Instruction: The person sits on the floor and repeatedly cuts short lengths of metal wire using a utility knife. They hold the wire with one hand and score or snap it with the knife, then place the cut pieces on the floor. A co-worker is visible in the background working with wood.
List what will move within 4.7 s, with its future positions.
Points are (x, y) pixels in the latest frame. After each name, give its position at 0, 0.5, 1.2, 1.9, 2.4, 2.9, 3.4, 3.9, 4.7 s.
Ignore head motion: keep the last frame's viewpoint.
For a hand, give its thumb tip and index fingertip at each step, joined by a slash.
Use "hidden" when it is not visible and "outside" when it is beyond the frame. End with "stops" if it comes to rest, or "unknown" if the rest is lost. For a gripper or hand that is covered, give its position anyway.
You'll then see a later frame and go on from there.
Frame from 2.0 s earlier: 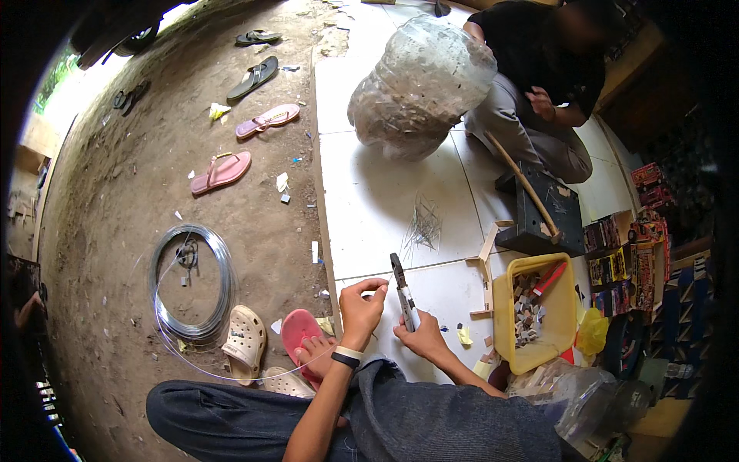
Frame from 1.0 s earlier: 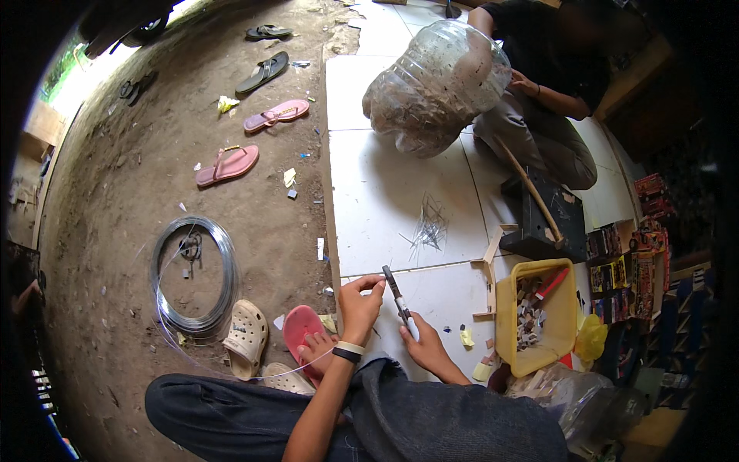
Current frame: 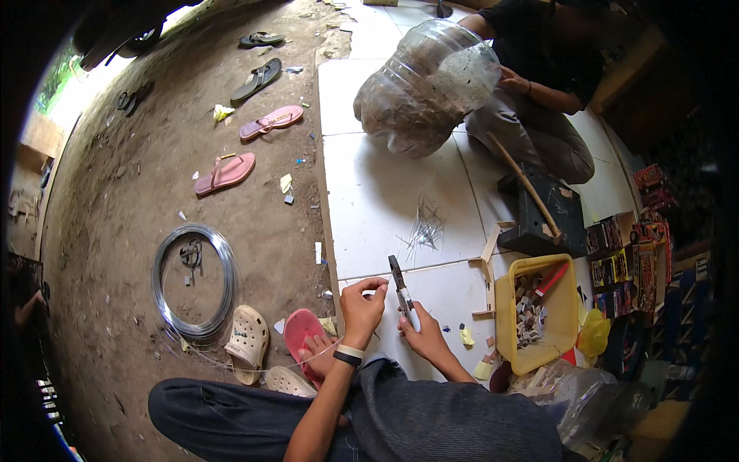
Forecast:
right hand: (400, 319)/(403, 311) (402, 312)/(400, 315) (390, 318)/(404, 324) (397, 308)/(407, 315) (397, 323)/(399, 326) (402, 307)/(404, 310) (400, 314)/(402, 313) (399, 313)/(401, 317) (407, 305)/(408, 312)

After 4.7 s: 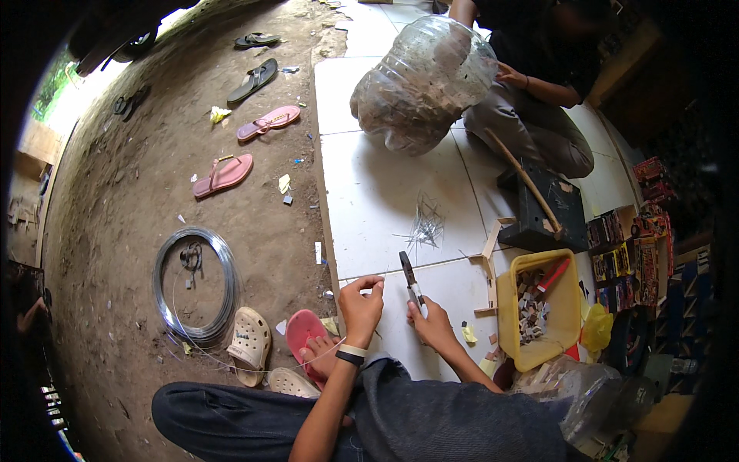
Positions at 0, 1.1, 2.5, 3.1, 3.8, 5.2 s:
wire cutting tool with black tip: (413, 286) (416, 279) (410, 289) (401, 298) (402, 291) (404, 298)
right hand: (409, 304)/(410, 310) (411, 294)/(415, 295) (401, 305)/(408, 310) (400, 316)/(404, 317) (400, 308)/(402, 305) (393, 312)/(394, 326)

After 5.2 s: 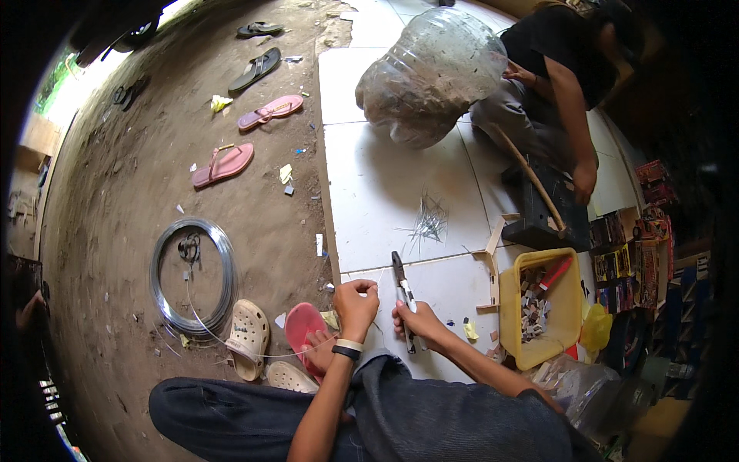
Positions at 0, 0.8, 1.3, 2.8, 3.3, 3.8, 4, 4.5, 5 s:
wire cutting tool with black tip: (405, 292) (402, 290) (398, 294) (396, 301) (393, 286) (392, 291) (394, 291) (396, 291) (392, 300)
right hand: (394, 307)/(395, 321) (396, 304)/(397, 309) (393, 312)/(396, 317) (391, 317)/(394, 320) (387, 302)/(391, 305) (387, 309)/(391, 311) (387, 311)/(390, 316) stops

